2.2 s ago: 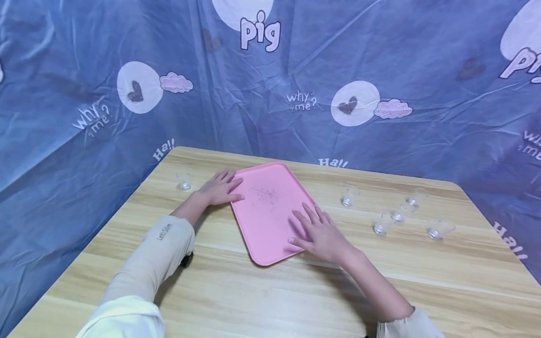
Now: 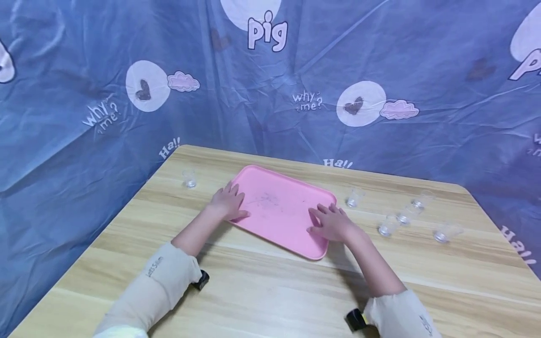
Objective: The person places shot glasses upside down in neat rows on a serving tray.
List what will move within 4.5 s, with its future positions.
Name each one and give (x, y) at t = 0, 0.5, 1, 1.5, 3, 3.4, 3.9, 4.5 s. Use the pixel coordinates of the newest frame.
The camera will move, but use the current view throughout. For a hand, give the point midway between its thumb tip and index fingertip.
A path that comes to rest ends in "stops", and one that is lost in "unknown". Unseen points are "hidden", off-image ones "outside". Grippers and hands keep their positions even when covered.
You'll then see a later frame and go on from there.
pink serving tray: (279, 210) (275, 209) (271, 203) (271, 203) (270, 205) stops
left hand: (250, 205) (255, 199) (249, 198) (249, 199) (244, 200) (227, 177) (183, 167) (193, 180)
right hand: (315, 220) (316, 232) (311, 217) (310, 218) (329, 204) stops

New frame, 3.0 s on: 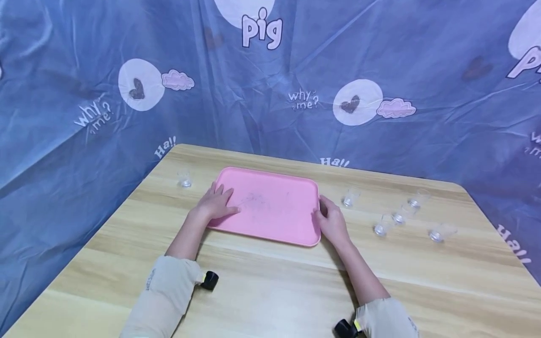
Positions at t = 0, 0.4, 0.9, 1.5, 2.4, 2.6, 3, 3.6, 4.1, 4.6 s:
clear shot glass: (185, 178) (185, 178) (185, 178) (185, 179) (191, 175) (197, 171) (212, 167) (218, 171) (224, 176) (223, 184)
left hand: (239, 199) (222, 177) (178, 166) (189, 180) (198, 176) (204, 172) (213, 169) (215, 170) (224, 171) (230, 177)

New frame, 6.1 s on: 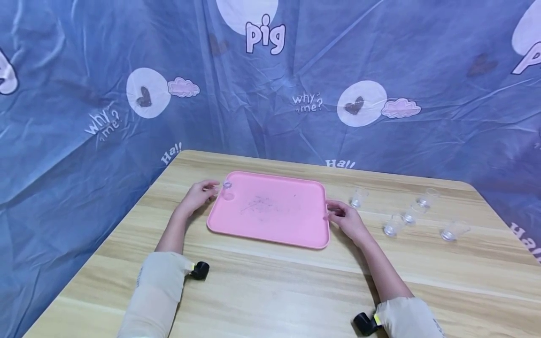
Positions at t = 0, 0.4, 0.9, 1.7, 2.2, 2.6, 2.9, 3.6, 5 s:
clear shot glass: (358, 198) (358, 198) (358, 198) (359, 199) (356, 199) (355, 198) (351, 200) (325, 197) (272, 180)
right hand: (333, 209) (334, 210) (365, 196) (369, 197) (363, 202) (361, 203) (359, 203) (329, 199) (274, 184)

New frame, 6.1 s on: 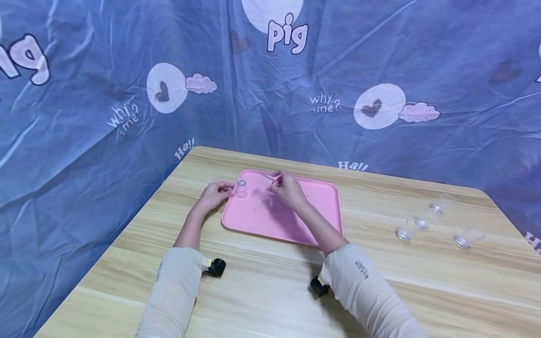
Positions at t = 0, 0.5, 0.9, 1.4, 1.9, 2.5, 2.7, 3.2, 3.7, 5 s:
clear shot glass: (270, 181) (268, 187) (258, 187) (253, 189) stops
right hand: (274, 183) (270, 183) (258, 183) (254, 184) (254, 182) (299, 174) (327, 177) (393, 193) (428, 212) (416, 233)

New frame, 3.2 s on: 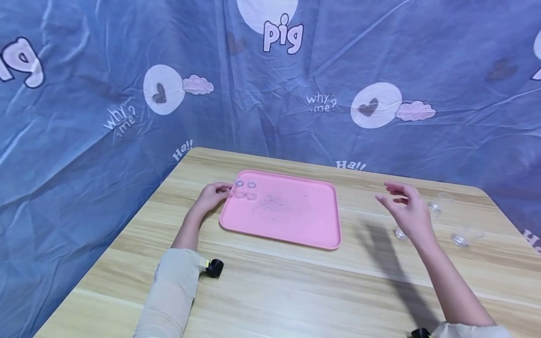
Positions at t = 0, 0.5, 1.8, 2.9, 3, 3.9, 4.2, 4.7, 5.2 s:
clear shot glass: (402, 232) (402, 232) (407, 227) (404, 228) (403, 228) (387, 212) (379, 206) (356, 194) (334, 187)
right hand: (390, 191) (425, 211) (414, 232) (413, 234) (412, 233) (392, 215) (384, 210) (360, 199) (337, 191)

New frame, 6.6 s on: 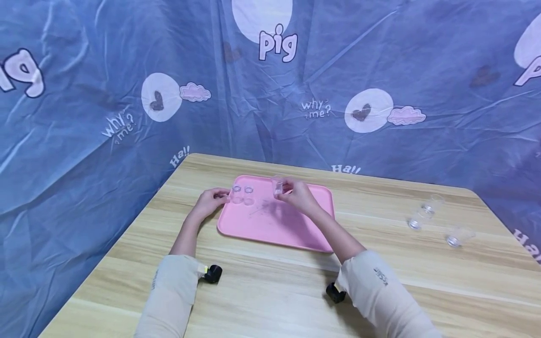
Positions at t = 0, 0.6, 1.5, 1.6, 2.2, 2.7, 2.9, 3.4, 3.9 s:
clear shot glass: (278, 188) (273, 192) (265, 198) (265, 198) stops
right hand: (281, 193) (280, 193) (267, 193) (267, 193) (262, 193) (271, 187) (287, 183) (345, 187) (395, 191)

